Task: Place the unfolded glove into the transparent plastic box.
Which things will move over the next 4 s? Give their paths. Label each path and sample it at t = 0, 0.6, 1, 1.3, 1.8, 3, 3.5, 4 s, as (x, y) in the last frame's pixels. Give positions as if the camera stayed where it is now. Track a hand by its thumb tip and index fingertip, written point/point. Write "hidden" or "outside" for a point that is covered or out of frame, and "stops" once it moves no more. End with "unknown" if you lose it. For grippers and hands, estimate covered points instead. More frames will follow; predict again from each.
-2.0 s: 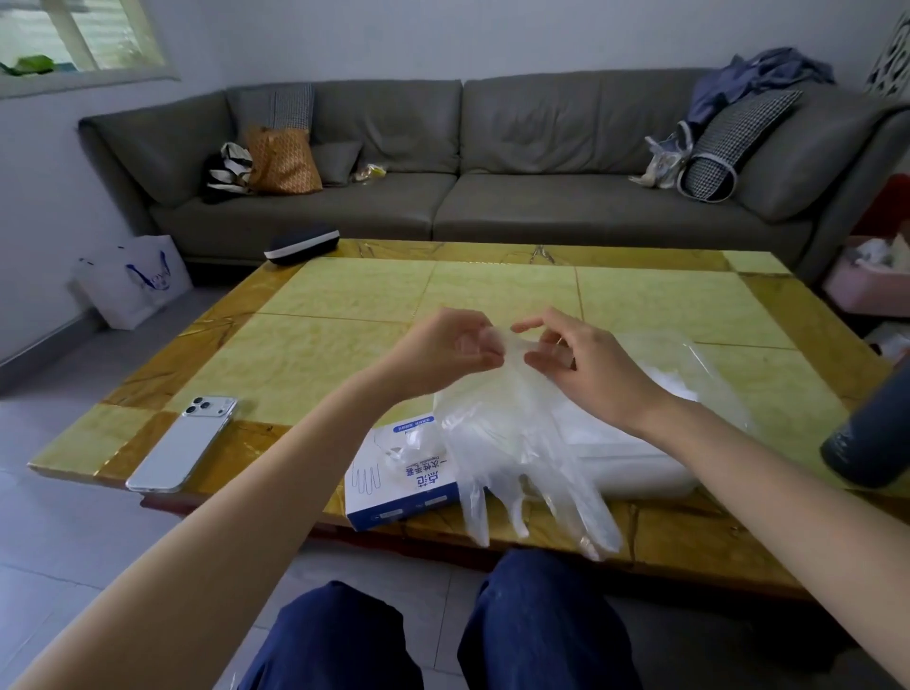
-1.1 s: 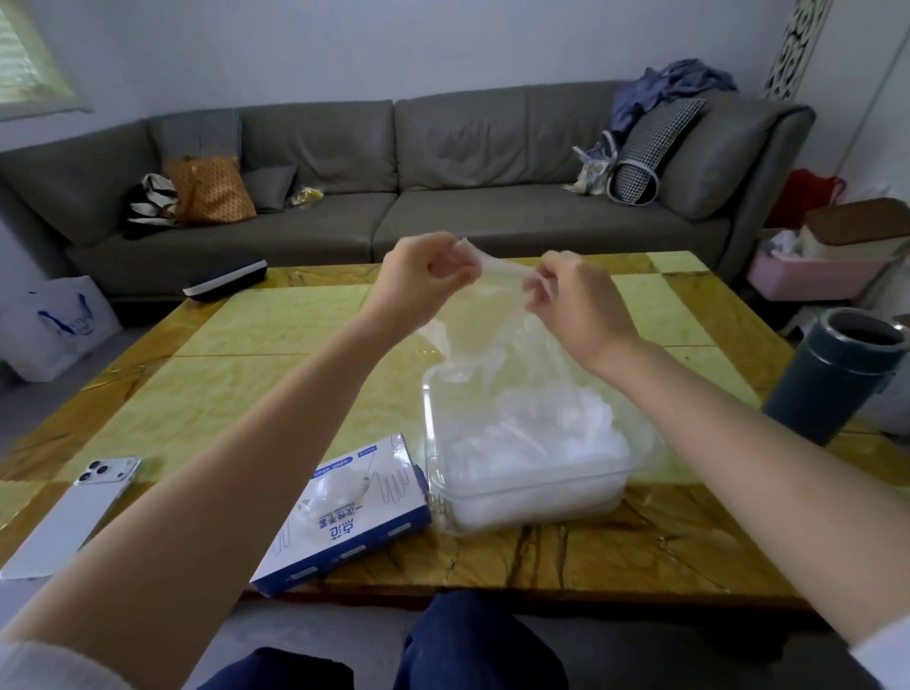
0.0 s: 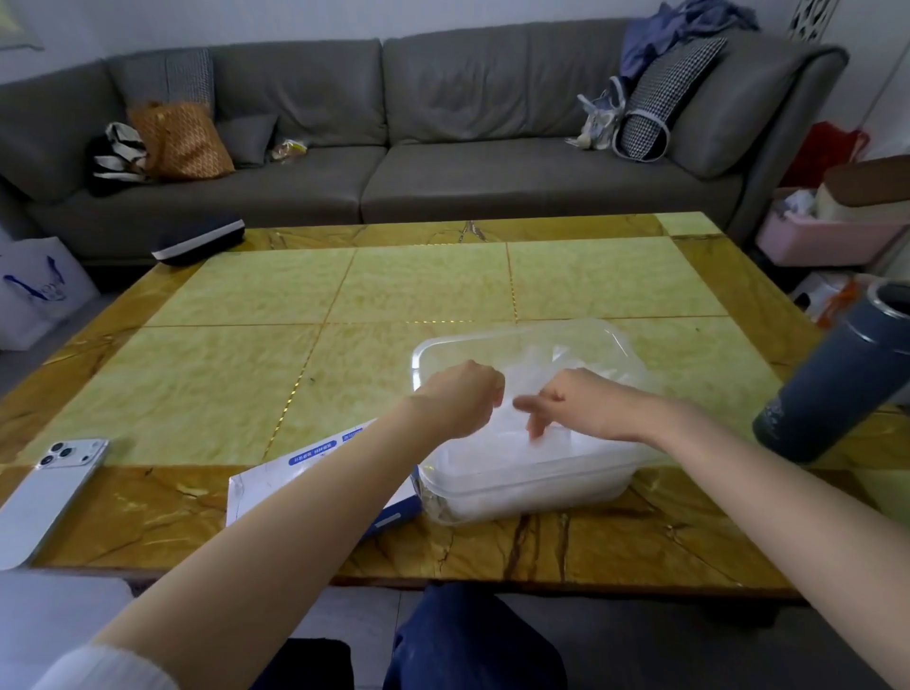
clear plastic glove: (529, 405) (529, 430) (519, 421) hidden hidden hidden hidden hidden
clear plastic glove: hidden hidden hidden hidden (301, 493) (288, 482) (283, 430) (329, 388)
left hand: (484, 393)/(497, 400) (473, 464)/(499, 411) (498, 417)/(492, 385) (371, 398)/(384, 368) (297, 518)/(296, 476) (302, 519)/(292, 476) (301, 516)/(295, 476) (342, 411)/(316, 326)
right hand: (508, 402)/(525, 440) (556, 456)/(519, 409) (532, 415)/(529, 396) (402, 404)/(378, 381) (311, 472)/(323, 478) (270, 448)/(281, 440) (286, 296)/(306, 305) (292, 291)/(299, 298)

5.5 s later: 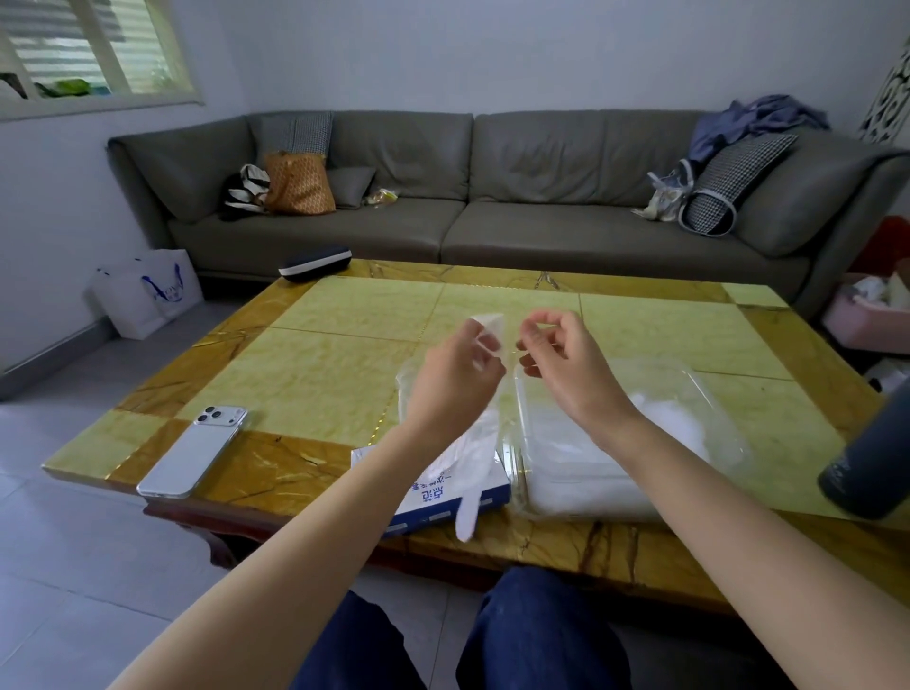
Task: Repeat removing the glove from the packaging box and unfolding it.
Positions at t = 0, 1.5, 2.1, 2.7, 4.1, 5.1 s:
clear plastic glove: (472, 427) (604, 403) (621, 424) (603, 446) hidden hidden
clear plastic glove: hidden (434, 417) (434, 417) (434, 417) (437, 421) (503, 354)
left hand: (497, 355)/(496, 345) (546, 396)/(540, 385) (590, 430)/(589, 402) (548, 472)/(570, 424) (415, 484)/(395, 451) (510, 375)/(490, 380)
right hand: (517, 322)/(523, 315) (668, 429)/(622, 425) (613, 429)/(602, 421) (638, 478)/(603, 432) (462, 416)/(479, 434) (557, 332)/(564, 369)

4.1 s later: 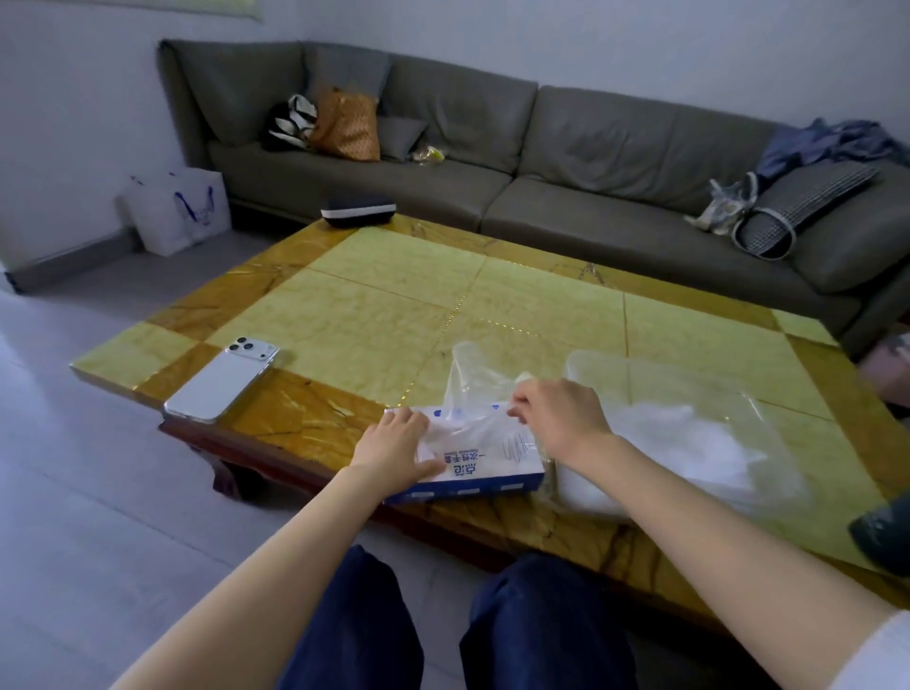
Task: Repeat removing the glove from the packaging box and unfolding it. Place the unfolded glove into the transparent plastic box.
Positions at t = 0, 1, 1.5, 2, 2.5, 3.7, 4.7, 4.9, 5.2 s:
clear plastic glove: (481, 396) (569, 341) (580, 381) (615, 395) (591, 393) (645, 412) (632, 453) (628, 456) (635, 452)
left hand: (447, 454)/(429, 418) (576, 363)/(549, 365) (553, 336)/(530, 335) (614, 375)/(623, 342) (604, 357)/(600, 347) (593, 373)/(630, 389) (590, 464)/(607, 423) (582, 470)/(602, 426) (590, 465)/(606, 426)
right hand: (511, 396)/(526, 418) (641, 328)/(640, 369) (628, 393)/(633, 370) (653, 328)/(653, 316) (622, 384)/(622, 376) (704, 451)/(665, 431) (670, 485)/(636, 435) (669, 482)/(638, 437) (679, 480)/(654, 438)

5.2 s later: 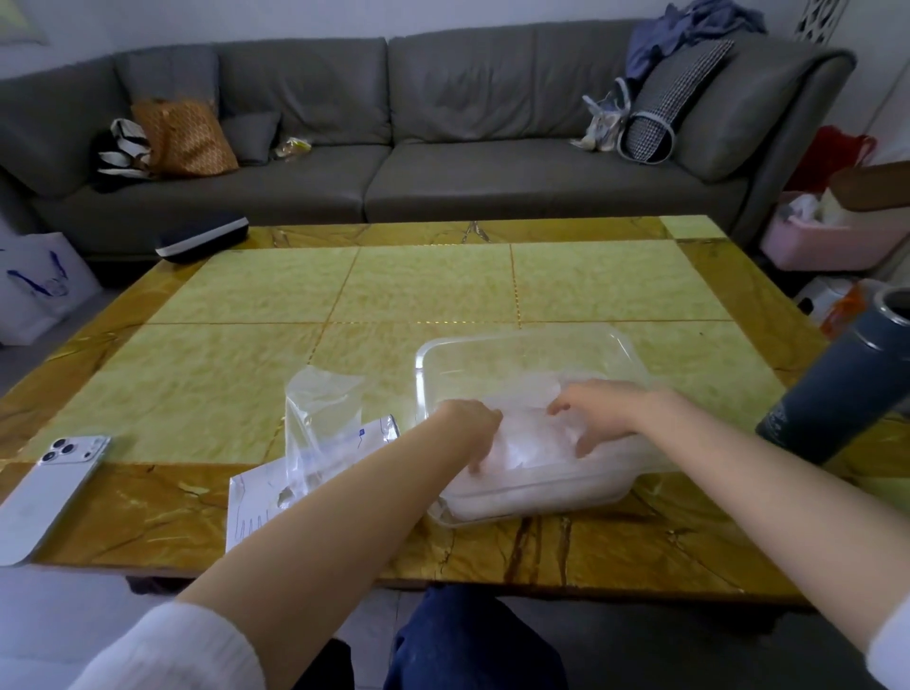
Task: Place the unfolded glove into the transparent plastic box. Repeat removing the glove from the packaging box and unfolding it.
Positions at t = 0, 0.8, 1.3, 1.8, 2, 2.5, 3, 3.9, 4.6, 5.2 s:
clear plastic glove: (321, 420) (313, 423) (298, 421) (340, 379) (359, 422) (399, 424) (441, 434) (529, 384) (532, 415) (523, 429)
left hand: (478, 462)/(492, 410) (317, 498)/(285, 454) (323, 517)/(286, 460) (321, 460)/(293, 396) (331, 390)/(340, 376) (347, 347)/(348, 354) (417, 359)/(420, 366) (471, 411)/(483, 417) (488, 414)/(490, 399) (468, 463)/(485, 409)
right hand: (572, 448)/(544, 406) (314, 458)/(360, 398) (320, 391)/(321, 404) (361, 345)/(372, 326) (376, 388)/(379, 356) (441, 419)/(434, 397) (472, 415)/(475, 396) (587, 424)/(552, 427) (543, 440)/(522, 415) (577, 420)/(539, 412)

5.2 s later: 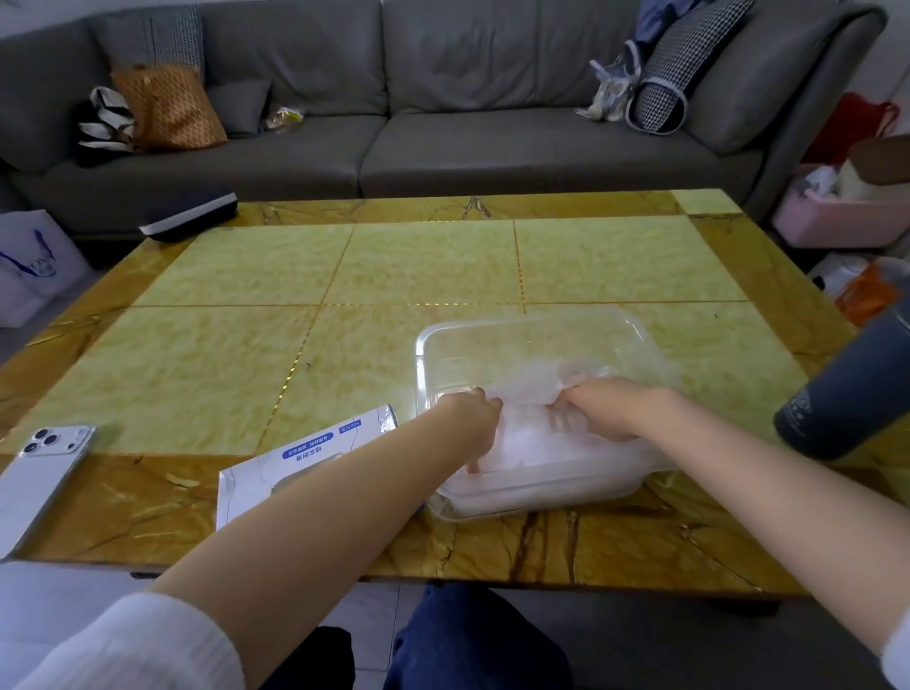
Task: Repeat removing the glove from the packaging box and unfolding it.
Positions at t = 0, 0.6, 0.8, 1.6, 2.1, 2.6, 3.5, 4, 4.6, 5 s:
clear plastic glove: hidden hidden hidden (297, 493) (318, 464) (316, 450) (298, 481) (323, 456) (384, 353) (352, 392)
left hand: (471, 455)/(488, 397) (470, 362)/(481, 325) (345, 393)/(356, 357) (317, 515)/(290, 452) (317, 517)/(287, 451) (319, 517)/(288, 451) (197, 411)/(208, 393) (256, 465)/(280, 464) (329, 538)/(318, 480) (305, 378)/(299, 309)
right hand: (586, 410)/(545, 400) (505, 369)/(505, 360) (409, 390)/(387, 371) (318, 465)/(321, 481) (335, 418)/(347, 422) (338, 385)/(357, 413) (316, 397)/(324, 405) (362, 353)/(360, 368) (433, 252)/(427, 268) (404, 296)/(382, 311)

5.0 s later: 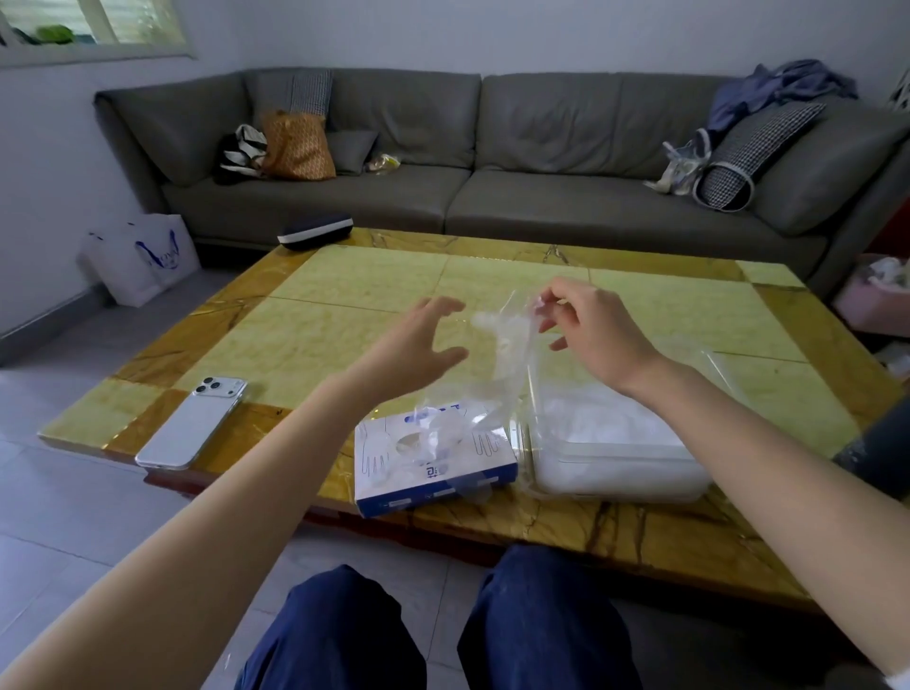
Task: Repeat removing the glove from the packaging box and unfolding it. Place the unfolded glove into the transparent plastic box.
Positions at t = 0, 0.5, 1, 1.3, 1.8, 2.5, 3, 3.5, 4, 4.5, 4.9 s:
clear plastic glove: (500, 363) (522, 360) (604, 349) (664, 284) (641, 377) (610, 424) (614, 420) hidden hidden hidden hidden
clear plastic glove: hidden hidden hidden hidden hidden (445, 417) (445, 417) (445, 417) (422, 448) (476, 364) (514, 357)
left hand: (466, 348)/(463, 301) (527, 320)/(522, 327) (566, 281)/(564, 284) (606, 254)/(620, 255) (574, 389)/(552, 397) (566, 450)/(573, 404) (571, 431)/(571, 396) (426, 394)/(441, 369) (400, 454)/(406, 428) (437, 408)/(430, 382) (487, 375)/(487, 366)
right hand: (551, 299)/(535, 307) (510, 367)/(541, 317) (679, 303)/(650, 299) (743, 274)/(710, 271) (670, 420)/(624, 425) (648, 442)/(613, 405) (652, 446)/(632, 409) (488, 395)/(479, 374) (467, 417)/(457, 426) (504, 346)/(519, 383) (535, 353)/(532, 394)

